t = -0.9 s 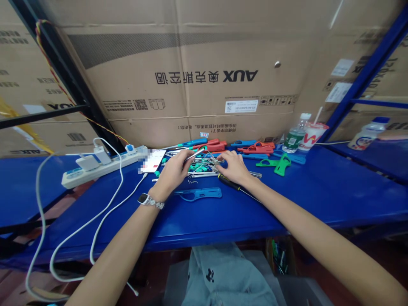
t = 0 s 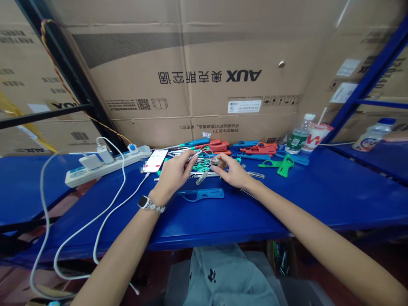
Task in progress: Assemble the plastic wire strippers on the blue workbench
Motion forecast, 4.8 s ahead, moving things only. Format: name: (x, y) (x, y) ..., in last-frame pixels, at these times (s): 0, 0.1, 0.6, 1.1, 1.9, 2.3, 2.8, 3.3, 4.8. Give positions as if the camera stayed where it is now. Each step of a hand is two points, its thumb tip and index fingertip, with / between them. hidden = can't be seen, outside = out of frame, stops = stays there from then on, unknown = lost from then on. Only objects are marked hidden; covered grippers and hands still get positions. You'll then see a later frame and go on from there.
silver metal tube: (193, 156) (192, 156) (191, 151) (184, 156) (185, 159) (186, 163) (185, 164) (183, 171) (173, 190)
clear plastic cartridge with thin hose: (216, 162) (217, 161) (214, 168) (227, 163) (224, 162) (222, 161) (219, 159) (217, 165) (215, 184)
left hand: (195, 158)/(196, 156) (196, 157)/(195, 157) (194, 152)/(195, 153) (189, 155)/(189, 158) (199, 160)/(198, 158) (197, 167)/(199, 163) (196, 160)/(195, 168) (199, 168)/(192, 179) (205, 190)/(203, 187)
right hand: (212, 167)/(215, 165) (214, 165)/(215, 163) (204, 172)/(209, 174) (219, 160)/(214, 158) (214, 155)/(218, 161) (212, 155)/(216, 159) (213, 155)/(213, 155) (216, 160)/(214, 162) (212, 187)/(212, 186)

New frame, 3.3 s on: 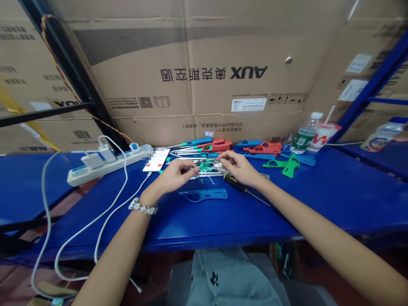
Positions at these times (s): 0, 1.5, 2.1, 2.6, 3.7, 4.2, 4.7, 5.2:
silver metal tube: (186, 171) (176, 191) (180, 193) (185, 179) (185, 179) (185, 179) (185, 179) hidden
clear plastic cartridge with thin hose: (221, 165) (218, 185) (218, 177) hidden hidden hidden hidden hidden
small black igniter with white wire: hidden hidden hidden hidden hidden (196, 168) (191, 173) (214, 201)
left hand: (202, 168)/(195, 179) (207, 191)/(206, 187) (184, 195)/(190, 190) (191, 161)/(192, 160) (200, 162)/(199, 164) (204, 172)/(202, 170) (198, 171)/(196, 174) (193, 169)/(195, 164)
right hand: (220, 160)/(217, 162) (215, 188)/(215, 187) (223, 175)/(214, 174) (224, 149)/(220, 150) (223, 158)/(218, 154) (220, 165)/(216, 165) (216, 157)/(216, 157) (211, 160)/(211, 159)

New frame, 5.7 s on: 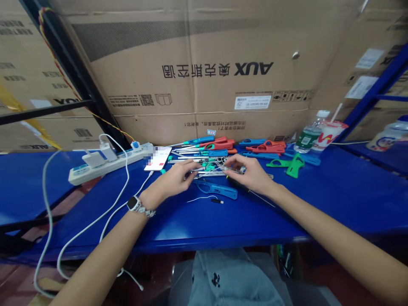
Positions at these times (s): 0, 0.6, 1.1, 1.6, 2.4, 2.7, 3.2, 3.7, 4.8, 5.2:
blue plastic handle shell: (219, 190) (209, 186) (210, 184) (214, 185) (215, 187) (215, 188) (217, 188) (216, 188) stops
silver metal tube: hidden (189, 181) (177, 180) stops
clear plastic cartridge with thin hose: (231, 170) (223, 186) (222, 183) (222, 182) (225, 183) (224, 181) (224, 182) (222, 184) stops
left hand: (196, 172)/(202, 171) (206, 193)/(198, 186) (217, 187)/(213, 182) (217, 185)/(215, 186) (209, 187)/(212, 185) (212, 185)/(211, 187) (211, 188)/(217, 189) (214, 195)/(215, 190) (213, 196)/(213, 186) (211, 196)/(215, 191)
right hand: (224, 171)/(225, 168) (220, 190)/(216, 186) (219, 185)/(216, 182) (221, 183)/(211, 176) (222, 186)/(217, 181) (225, 182)/(213, 176) (222, 185)/(215, 181) (221, 185)/(215, 182) (221, 189)/(208, 183) (219, 198)/(211, 186)

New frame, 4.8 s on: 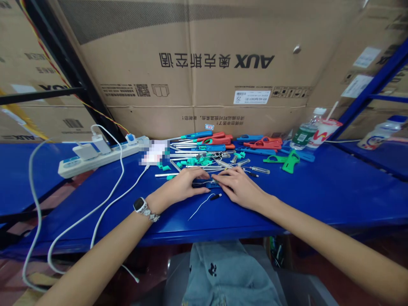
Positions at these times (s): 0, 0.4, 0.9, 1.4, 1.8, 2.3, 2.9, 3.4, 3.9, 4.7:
silver metal tube: (172, 175) (173, 175) (184, 178) (180, 179) (180, 180) (180, 181) (180, 179) (164, 181) stops
small black igniter with white wire: (215, 196) (215, 196) (215, 196) (215, 196) (215, 196) (215, 196) (215, 196) (215, 196) (213, 178) (212, 176)
green plastic cap: hidden hidden hidden (172, 193) (138, 196) stops
left hand: (211, 190)/(211, 180) (209, 190)/(213, 185) (195, 177)/(199, 179) (186, 182)/(196, 180) (186, 180)/(193, 181) (185, 181)/(190, 184) (189, 182)/(191, 176) (211, 198)/(206, 193) (209, 175)/(204, 181) (207, 173)/(202, 179)
right hand: (220, 183)/(206, 177) (217, 192)/(209, 180) (218, 190)/(211, 177) (218, 190)/(211, 177) (216, 188)/(210, 176) (216, 188)/(210, 176) (217, 186)/(212, 171) (221, 184)/(213, 179) (218, 184)/(216, 182) (217, 179)/(217, 180)

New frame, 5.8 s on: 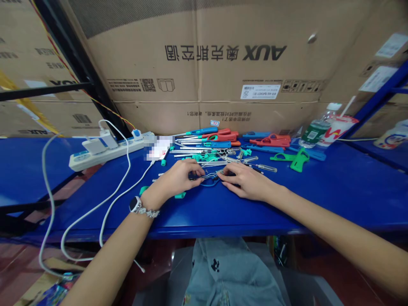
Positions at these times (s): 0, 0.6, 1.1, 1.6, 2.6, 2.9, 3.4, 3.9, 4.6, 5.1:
blue plastic handle shell: (212, 179) (208, 178) (205, 176) (205, 176) (206, 178) (206, 178) (204, 178) (202, 177) (208, 177) (210, 177)
silver metal tube: (159, 180) (185, 173) (185, 175) (185, 177) (185, 177) (185, 177) (184, 177) (175, 178) (159, 180) (159, 184)
small black igniter with white wire: (214, 176) (204, 169) hidden hidden hidden hidden hidden hidden hidden hidden
left hand: (204, 178)/(205, 178) (201, 172)/(202, 174) (192, 176)/(195, 177) (192, 175)/(197, 177) (193, 176)/(197, 178) (193, 176)/(197, 178) (193, 176)/(196, 178) (192, 176)/(195, 179) (202, 174)/(203, 178) (201, 174)/(200, 178)
right hand: (224, 183)/(216, 178) (203, 174)/(200, 173) (205, 169)/(196, 169) (201, 176)/(193, 172) (206, 170)/(203, 173) (206, 171)/(203, 174) (204, 172)/(203, 177) (204, 180)/(193, 163) (213, 181)/(207, 177) (212, 173)/(210, 176)

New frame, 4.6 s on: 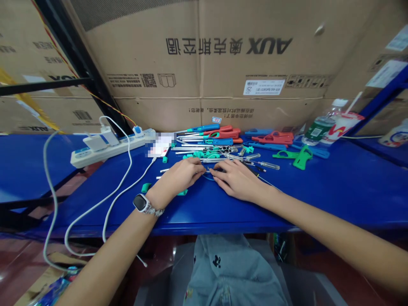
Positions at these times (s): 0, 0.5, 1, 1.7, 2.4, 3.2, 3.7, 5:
blue plastic handle shell: (210, 174) (211, 174) (211, 175) (211, 176) (211, 176) (211, 176) (213, 175) (224, 175)
silver metal tube: (161, 177) (160, 182) (160, 183) (160, 183) (159, 182) (160, 179) (162, 176) (189, 171)
left hand: (204, 172)/(204, 176) (202, 171)/(202, 175) (204, 172)/(201, 176) (204, 173)/(201, 177) (203, 174)/(201, 179) (197, 178)/(204, 178) (198, 178)/(209, 174) (208, 144)/(207, 140)
right hand: (214, 179)/(209, 174) (214, 171)/(212, 174) (214, 171)/(215, 175) (215, 173)/(216, 176) (216, 171)/(219, 176) (217, 172)/(215, 176) (219, 171)/(218, 174) (222, 145)/(220, 141)

